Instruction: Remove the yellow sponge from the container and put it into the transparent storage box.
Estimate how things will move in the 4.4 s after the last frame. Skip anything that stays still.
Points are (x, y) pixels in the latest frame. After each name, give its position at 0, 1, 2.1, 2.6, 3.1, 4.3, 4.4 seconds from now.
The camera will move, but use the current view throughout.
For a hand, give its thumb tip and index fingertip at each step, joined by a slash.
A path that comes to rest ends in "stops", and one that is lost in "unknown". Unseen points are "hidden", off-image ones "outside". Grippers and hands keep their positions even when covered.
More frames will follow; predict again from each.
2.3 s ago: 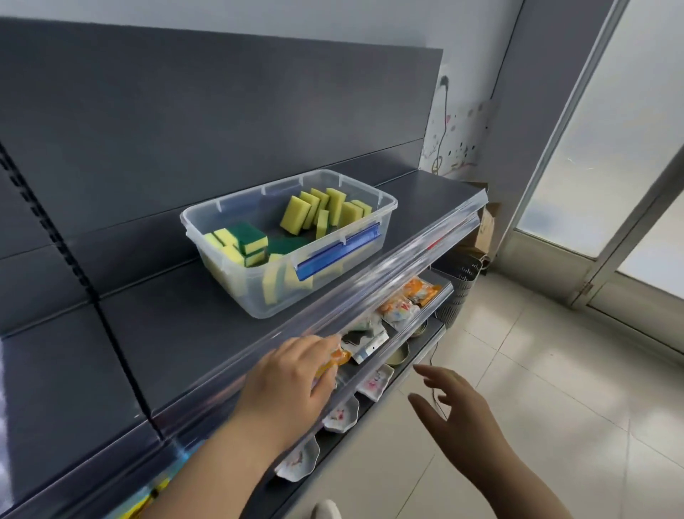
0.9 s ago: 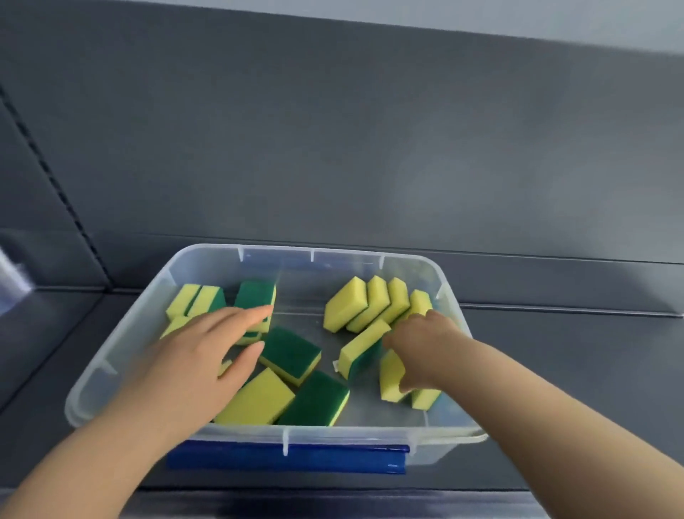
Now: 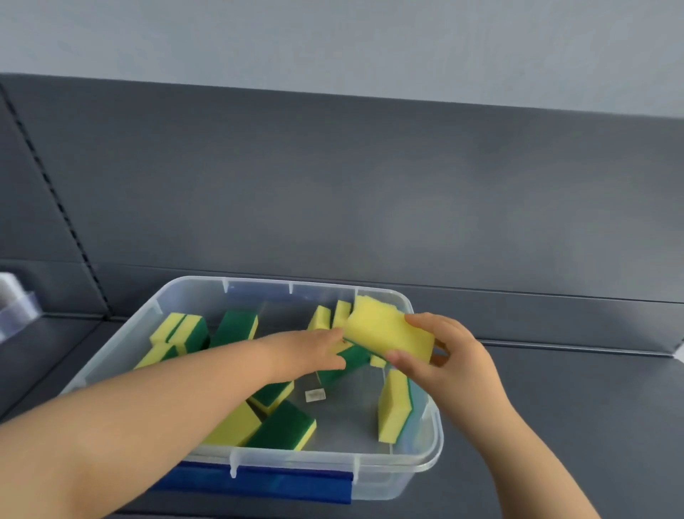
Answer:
yellow sponge with green backing: (387, 330) (140, 327) outside outside outside hidden hidden
yellow sponge with green backing: (344, 363) outside outside outside outside outside outside
left hand: (342, 385)/(339, 372) outside outside outside outside outside outside
right hand: (383, 356)/(399, 317) (163, 330)/(180, 282) outside outside outside outside outside

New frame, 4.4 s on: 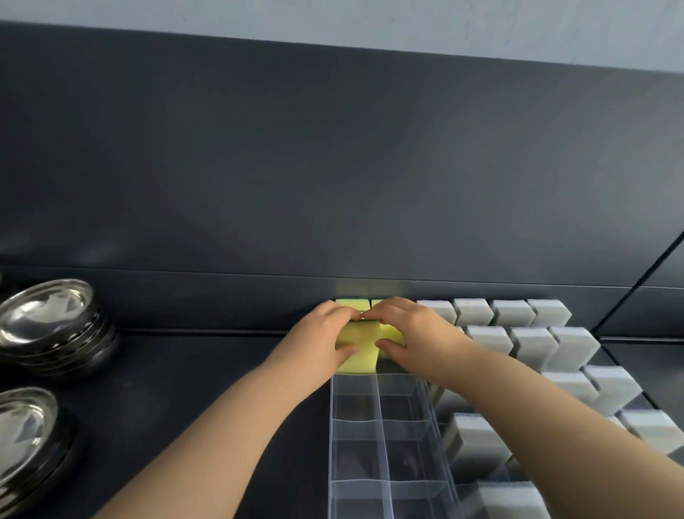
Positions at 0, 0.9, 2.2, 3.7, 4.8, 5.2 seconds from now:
yellow sponge with green backing: (358, 347) (357, 364) stops
left hand: (358, 343)/(361, 311) (349, 370)/(348, 348) outside outside outside outside
right hand: (375, 338)/(356, 311) (377, 358)/(362, 348) outside outside outside outside

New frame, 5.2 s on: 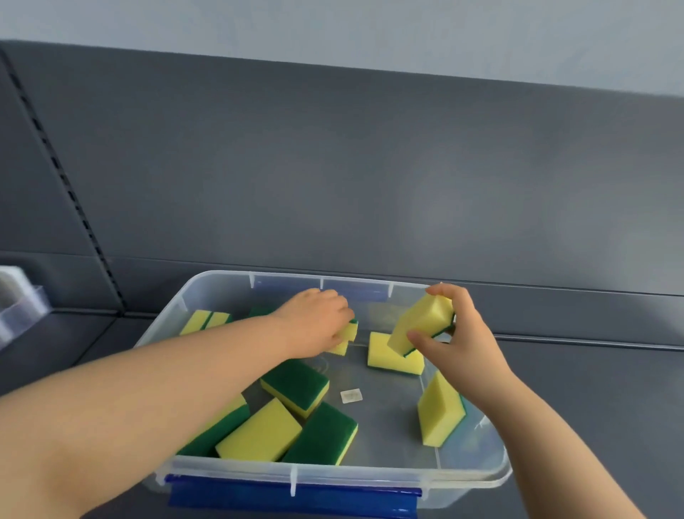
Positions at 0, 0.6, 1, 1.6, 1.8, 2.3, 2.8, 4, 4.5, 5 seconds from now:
yellow sponge with green backing: (421, 323) (379, 313) (182, 304) outside outside outside outside outside outside outside
yellow sponge with green backing: (345, 331) (285, 300) (23, 322) outside outside outside outside outside outside outside
left hand: (347, 332)/(351, 314) (285, 293)/(293, 269) (24, 338)/outside outside outside outside outside outside outside outside
right hand: (405, 333)/(424, 293) (381, 317)/(390, 267) (196, 318)/(204, 248) outside outside outside outside outside outside outside

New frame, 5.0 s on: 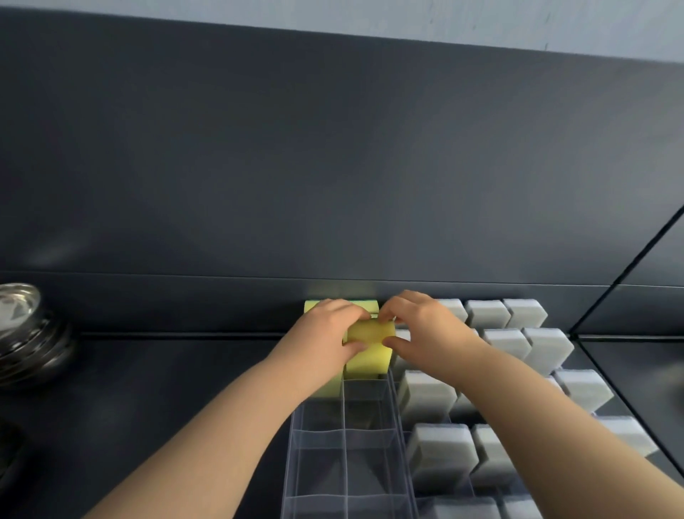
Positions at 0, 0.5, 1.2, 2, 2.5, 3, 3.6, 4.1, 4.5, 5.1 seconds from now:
yellow sponge with green backing: (369, 348) (369, 352) (365, 374) (367, 369) stops
left hand: (367, 342)/(370, 312) (364, 344)/(363, 319) (352, 371)/(357, 353) (399, 341)/(387, 295) outside/(550, 449) outside outside outside outside outside
right hand: (382, 336)/(376, 317) (381, 335)/(371, 318) (371, 356)/(360, 343) (493, 321)/(492, 277) outside outside outside outside outside outside

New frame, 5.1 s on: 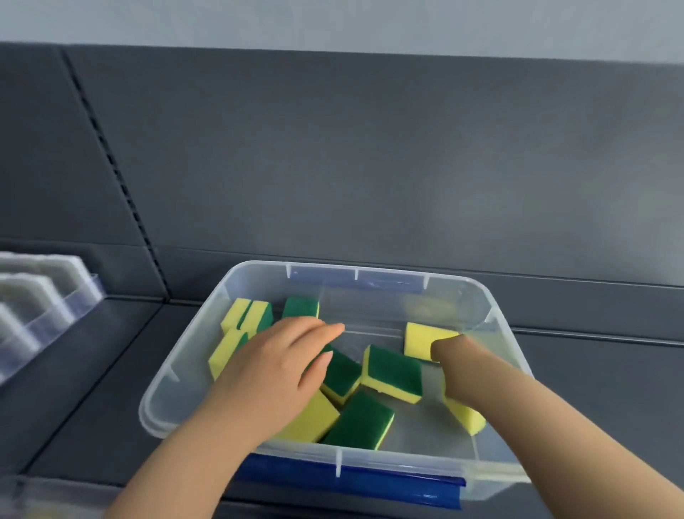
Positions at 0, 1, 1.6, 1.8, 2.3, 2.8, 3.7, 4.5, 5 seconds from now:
yellow sponge with green backing: (464, 410) (485, 339) (439, 323) (401, 321) outside outside outside outside outside
yellow sponge with green backing: (392, 373) (403, 358) (373, 317) (326, 322) outside hidden outside outside outside
left hand: (324, 356)/(339, 332) (390, 365)/(402, 341) (367, 363)/(390, 308) (343, 355)/(328, 309) outside unknown
right hand: (453, 377)/(439, 362) (489, 346)/(502, 306) (445, 339)/(456, 298) (407, 342)/(421, 301) outside outside outside outside outside

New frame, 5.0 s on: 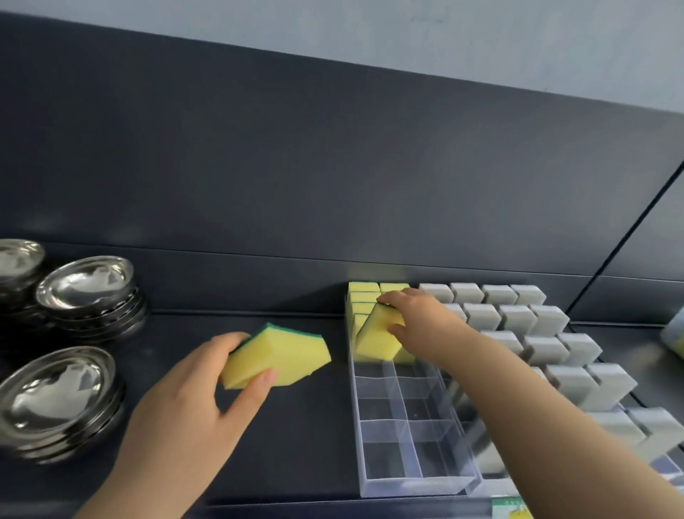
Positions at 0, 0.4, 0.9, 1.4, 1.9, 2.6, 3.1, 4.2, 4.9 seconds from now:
yellow sponge with green backing: (378, 333) (369, 351) (381, 339) (381, 339) (381, 339) (381, 339) (381, 339) hidden hidden
yellow sponge with green backing: (277, 356) (249, 359) (361, 340) (385, 336) (384, 350) (380, 365) (440, 386) hidden hidden
left hand: (278, 373)/(259, 347) (254, 377)/(233, 350) (365, 347)/(352, 322) (388, 339)/(379, 309) (385, 349)/(376, 321) (377, 343)/(381, 321) (634, 384)/(632, 339) outside outside
right hand: (388, 320)/(376, 291) (380, 332)/(365, 304) (397, 329)/(392, 300) (396, 339)/(387, 312) (397, 343)/(387, 323) (400, 334)/(394, 306) (653, 377)/(642, 338) outside outside

